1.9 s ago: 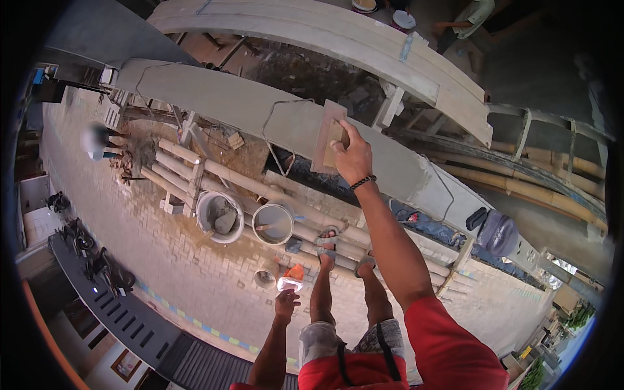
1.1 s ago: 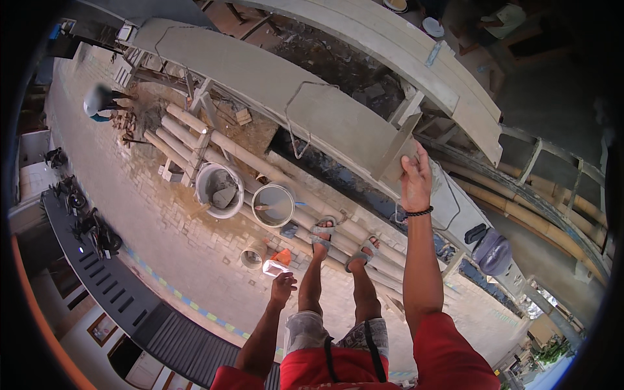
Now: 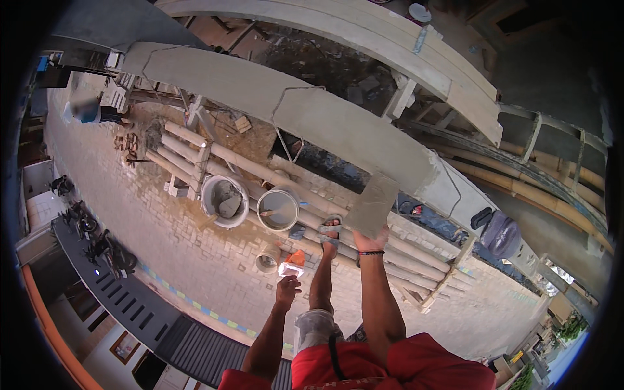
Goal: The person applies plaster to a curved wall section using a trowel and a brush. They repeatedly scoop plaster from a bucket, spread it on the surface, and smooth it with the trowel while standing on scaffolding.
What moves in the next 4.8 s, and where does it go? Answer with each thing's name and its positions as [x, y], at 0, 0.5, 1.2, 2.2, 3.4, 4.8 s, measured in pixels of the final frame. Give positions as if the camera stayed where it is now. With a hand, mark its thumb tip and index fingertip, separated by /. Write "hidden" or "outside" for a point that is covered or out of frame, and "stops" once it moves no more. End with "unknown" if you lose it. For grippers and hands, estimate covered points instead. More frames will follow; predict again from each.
rectangular plastering trowel: [372, 205] [343, 188] [406, 191] [385, 216] [414, 161] [404, 167]
right hand: [383, 213]/[376, 203] [353, 194]/[348, 185] [404, 196]/[418, 180] [382, 230]/[395, 208] [417, 168]/[429, 159] [403, 170]/[419, 160]

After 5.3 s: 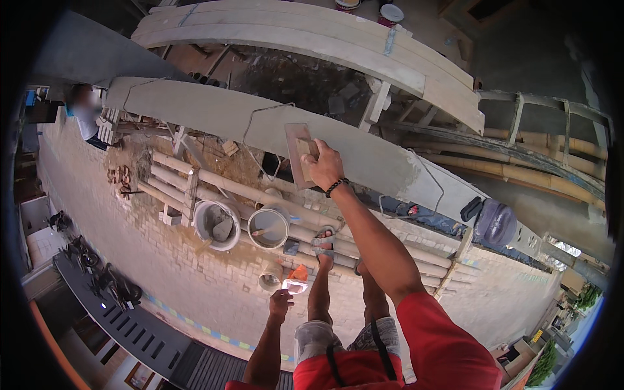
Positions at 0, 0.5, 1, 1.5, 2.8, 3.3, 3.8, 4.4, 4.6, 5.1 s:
rectangular plastering trowel: [301, 155] [414, 166] [372, 126] [412, 163] [396, 174] [393, 186] [339, 172] [356, 172] [395, 182] [358, 182]
left hand: [288, 293]/[289, 290] [295, 297]/[295, 294] [290, 293]/[290, 290] [300, 300]/[301, 297] [294, 294]/[296, 291] [293, 290]/[294, 287] [286, 294]/[288, 291] [289, 295]/[290, 292] [291, 293]/[292, 289] [286, 296]/[287, 292]
right hand: [313, 154]/[326, 138] [418, 158]/[420, 146] [375, 114]/[376, 108] [417, 160]/[422, 152] [398, 181]/[410, 170] [392, 191]/[405, 177] [345, 178]/[354, 160] [365, 177]/[371, 160] [395, 185]/[404, 171] [363, 188]/[373, 173]

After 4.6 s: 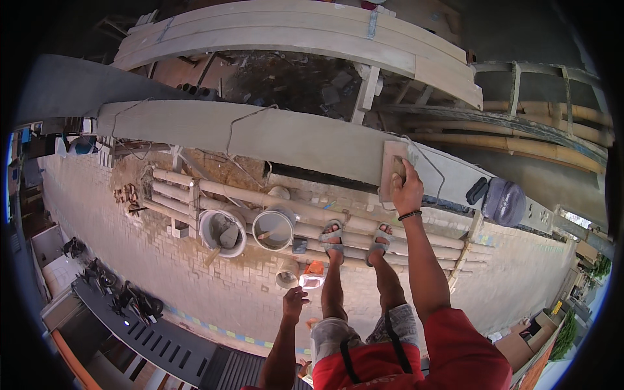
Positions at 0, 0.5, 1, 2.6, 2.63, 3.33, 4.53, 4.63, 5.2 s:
rectangular plastering trowel: [394, 172] [354, 176] [321, 176] [328, 136] [313, 136] [287, 141] [335, 136] [380, 149] [371, 156]
left hand: [301, 292]/[302, 288] [297, 295]/[298, 291] [297, 294]/[299, 290] [299, 299]/[300, 295] [298, 299]/[299, 295] [303, 299]/[304, 296] [300, 308]/[301, 303] stops
right hand: [394, 175]/[403, 159] [361, 183]/[369, 165] [329, 182]/[335, 164] [328, 139]/[337, 126] [314, 140]/[322, 126] [299, 138]/[309, 122] [330, 135]/[335, 119] [370, 147]/[377, 131] [373, 154]/[380, 140]

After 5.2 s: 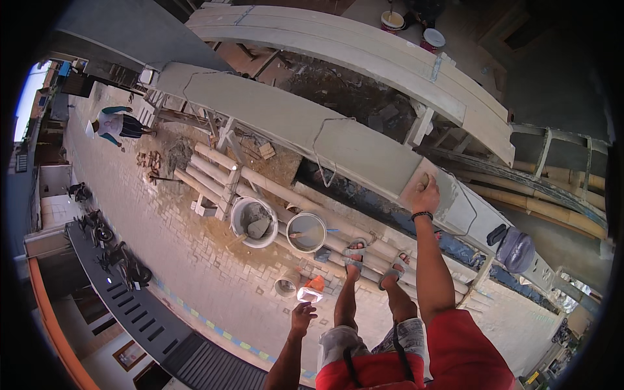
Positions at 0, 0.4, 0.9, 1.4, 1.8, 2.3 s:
rectangular plastering trowel: [418, 185] [388, 178] [442, 250] [458, 244] [471, 257] [504, 280]
left hand: [310, 307]/[311, 303] [313, 306]/[314, 303] [320, 297]/[321, 293] [317, 297]/[317, 293] [310, 316]/[310, 310] [306, 311]/[307, 306]
right hand: [420, 184]/[428, 174] [398, 179]/[396, 167] [455, 248]/[444, 242] [472, 246]/[462, 239] [483, 259]/[472, 250] [509, 288]/[506, 279]

